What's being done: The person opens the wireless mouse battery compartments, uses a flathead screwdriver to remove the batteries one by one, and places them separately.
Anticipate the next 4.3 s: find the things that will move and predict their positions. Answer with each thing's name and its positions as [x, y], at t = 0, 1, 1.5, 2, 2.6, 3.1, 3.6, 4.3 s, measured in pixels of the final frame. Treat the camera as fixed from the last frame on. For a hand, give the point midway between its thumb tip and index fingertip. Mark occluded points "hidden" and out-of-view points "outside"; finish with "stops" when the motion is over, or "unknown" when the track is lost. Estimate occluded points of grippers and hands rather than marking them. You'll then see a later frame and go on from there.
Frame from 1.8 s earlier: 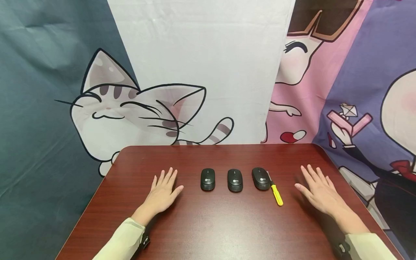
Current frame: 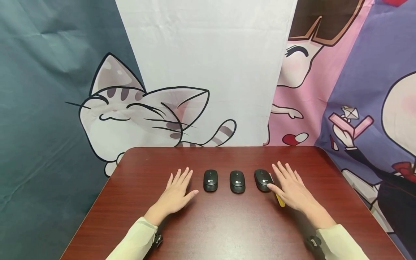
right hand: [271, 176] [252, 176] [241, 176] [233, 177] unknown

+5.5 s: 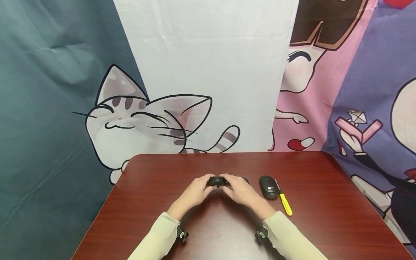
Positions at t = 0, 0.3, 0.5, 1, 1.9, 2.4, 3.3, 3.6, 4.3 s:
black wireless mouse: [217, 182] [219, 185] [221, 187] [227, 199] [232, 212] [234, 214] stops
left hand: [215, 184] [217, 185] [218, 186] [225, 194] [230, 206] [231, 204] [233, 204] [236, 206] [235, 211]
right hand: [219, 184] [221, 186] [223, 187] [229, 196] [234, 209] [235, 211] [238, 211] stops

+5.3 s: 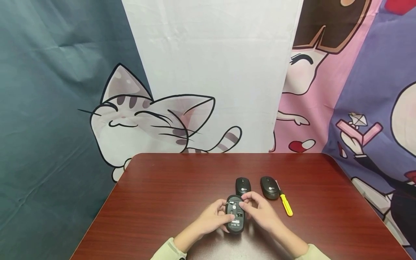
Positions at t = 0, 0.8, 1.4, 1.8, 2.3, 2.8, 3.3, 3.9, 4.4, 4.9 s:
black wireless mouse: [235, 214] [231, 215] [224, 216] [220, 216] [217, 215] [216, 214] [215, 213] [215, 211] [217, 210] [219, 208]
black battery cover: [237, 200] [230, 191] [222, 177] [217, 174] [216, 176] stops
left hand: [234, 213] [229, 213] [222, 214] [219, 214] [216, 213] [214, 211] [213, 211] [214, 210] [216, 207] [218, 205]
right hand: [240, 203] [235, 195] [225, 180] [219, 177] [218, 178] [218, 181] [217, 181] [218, 175] [232, 175] [254, 182]

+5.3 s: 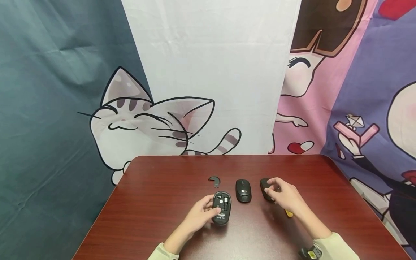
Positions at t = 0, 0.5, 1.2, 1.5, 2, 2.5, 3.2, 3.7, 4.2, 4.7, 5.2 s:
black wireless mouse: [222, 208] [222, 206] [222, 206] [223, 207] [224, 208] [225, 207] [226, 206] [225, 205] [224, 203] [224, 202] [227, 201]
yellow-handled screwdriver: [289, 212] [289, 212] [289, 212] [289, 212] [286, 203] [287, 203] [293, 195] [295, 191] [296, 187] [296, 190] [307, 194]
right hand: [267, 188] [277, 193] [286, 199] [287, 201] [286, 204] [286, 207] [295, 200] [296, 193] [296, 187] [295, 187] [301, 186]

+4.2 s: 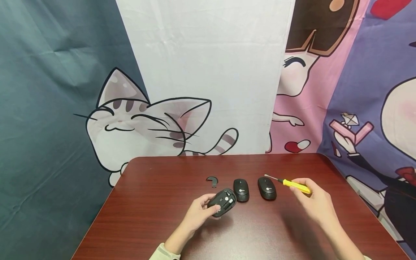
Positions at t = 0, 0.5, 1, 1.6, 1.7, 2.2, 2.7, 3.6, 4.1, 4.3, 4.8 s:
black wireless mouse: [222, 203] [222, 201] [224, 200] [227, 199] [227, 198] [229, 198] [231, 199] [234, 201] stops
yellow-handled screwdriver: [291, 184] [290, 185] [296, 186] [287, 188] [284, 188] [278, 191] [275, 193] [270, 197] [269, 199] [269, 201] [259, 208]
left hand: [220, 203] [220, 201] [222, 200] [223, 198] [223, 198] [224, 199] [225, 199] [228, 201] stops
right hand: [293, 185] [291, 185] [297, 184] [289, 187] [286, 187] [278, 191] [276, 193] [270, 198] [269, 201] [268, 202] [256, 210]

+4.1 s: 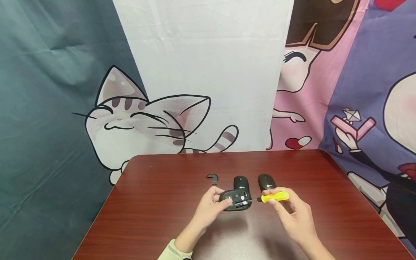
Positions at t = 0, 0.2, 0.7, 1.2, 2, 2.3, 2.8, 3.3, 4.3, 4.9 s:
yellow-handled screwdriver: [268, 198] [268, 199] [258, 207] [255, 205] [263, 199] [267, 198] [271, 196] stops
right hand: [269, 198] [268, 200] [256, 208] [252, 207] [265, 200] [270, 198] [277, 196] stops

